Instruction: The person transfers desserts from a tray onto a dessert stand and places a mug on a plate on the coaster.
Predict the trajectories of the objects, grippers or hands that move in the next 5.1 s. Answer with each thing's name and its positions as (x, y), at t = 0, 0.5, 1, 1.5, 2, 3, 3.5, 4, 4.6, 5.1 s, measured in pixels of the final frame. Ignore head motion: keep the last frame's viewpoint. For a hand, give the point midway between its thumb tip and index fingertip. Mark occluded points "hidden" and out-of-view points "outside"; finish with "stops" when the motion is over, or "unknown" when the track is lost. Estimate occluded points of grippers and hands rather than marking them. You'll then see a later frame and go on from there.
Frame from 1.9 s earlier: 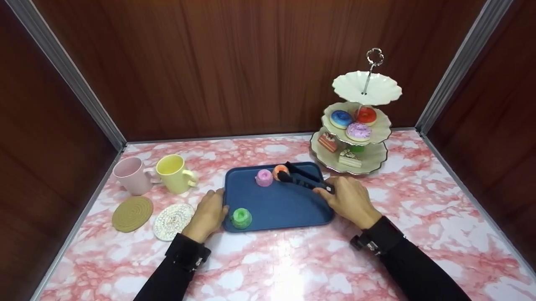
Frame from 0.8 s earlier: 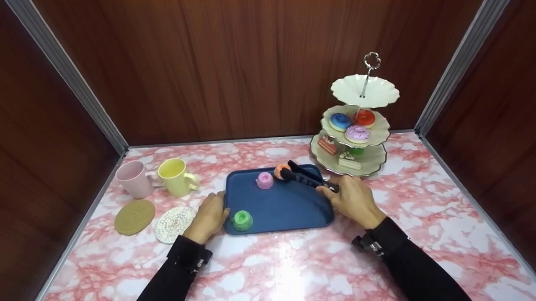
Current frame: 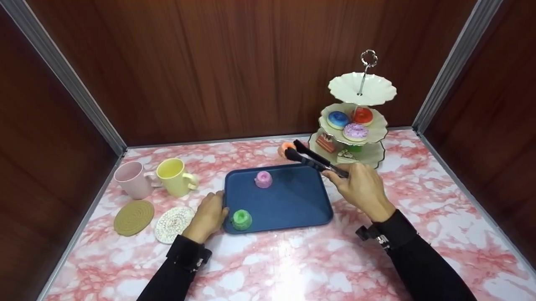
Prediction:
black serving tongs: (317, 160) (324, 147) (335, 122) (350, 99) (360, 97) (366, 95) (350, 105) (326, 133) (309, 156) (292, 174)
orange mini cake: (286, 150) (295, 134) (307, 105) (323, 83) (336, 81) (347, 87) stops
right hand: (332, 172) (340, 157) (352, 135) (365, 112) (374, 111) (380, 111) (367, 120) (344, 146) (324, 162) (309, 176)

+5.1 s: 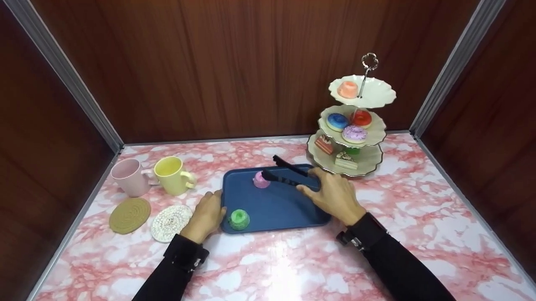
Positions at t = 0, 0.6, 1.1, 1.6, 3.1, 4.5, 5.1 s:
black serving tongs: (291, 175) (286, 184) (286, 184) (287, 184) (322, 150) (367, 117) (386, 110)
pink mini cake: (261, 180) (261, 180) (261, 179) (262, 179) (294, 136) (340, 96) (363, 90)
right hand: (308, 177) (301, 185) (302, 187) (303, 187) (337, 157) (381, 133) (400, 123)

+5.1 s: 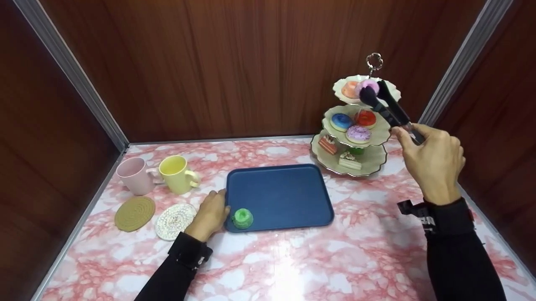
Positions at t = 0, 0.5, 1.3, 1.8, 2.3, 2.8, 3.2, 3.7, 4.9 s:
black serving tongs: (390, 110) (400, 107) (396, 96) (396, 96) (398, 99) (393, 106) (386, 112) (370, 120) (320, 154)
pink mini cake: (368, 89) (378, 88) (377, 84) (374, 87) stops
right hand: (405, 123) (414, 119) (410, 105) (411, 105) (414, 108) (408, 120) (400, 128) (385, 137) (339, 165)

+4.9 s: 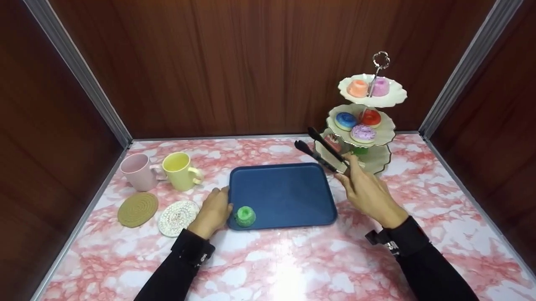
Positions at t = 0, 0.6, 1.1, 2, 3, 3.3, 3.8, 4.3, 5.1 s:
black serving tongs: (324, 153) (305, 172) (295, 191) (281, 210) (274, 215) (275, 213) (282, 207) (289, 197) (305, 174)
green mini cake: (245, 216) (245, 216) (245, 216) (245, 216) (246, 215) (247, 214) (251, 207) (258, 196) (273, 171)
right hand: (343, 164) (325, 180) (311, 194) (298, 210) (291, 214) (293, 212) (298, 207) (306, 199) (323, 180)

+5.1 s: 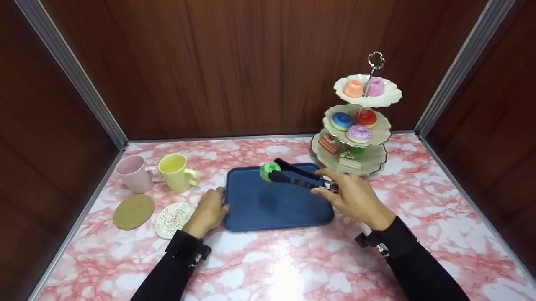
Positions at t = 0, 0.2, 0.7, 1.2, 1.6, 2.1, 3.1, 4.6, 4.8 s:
black serving tongs: (301, 175) (307, 169) (321, 157) (337, 143) (355, 124) (377, 111) (392, 110) (368, 118) (356, 126)
green mini cake: (270, 171) (276, 164) (290, 148) (308, 127) (326, 106) (353, 92) (371, 93) (369, 97) (369, 97)
right hand: (319, 181) (325, 175) (338, 166) (354, 153) (369, 137) (391, 123) (408, 117) (380, 131) (369, 138)

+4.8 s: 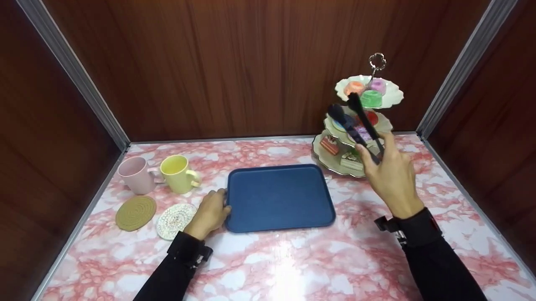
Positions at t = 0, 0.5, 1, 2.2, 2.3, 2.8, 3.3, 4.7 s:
black serving tongs: (358, 127) (332, 147) (312, 163) (295, 183) (295, 183) (293, 183) stops
left hand: (233, 195) (233, 196) (233, 195) (234, 195) (233, 195) (233, 195) (233, 195) (207, 198)
right hand: (371, 139) (347, 156) (327, 171) (314, 188) (315, 188) (315, 187) (314, 187) (296, 185)

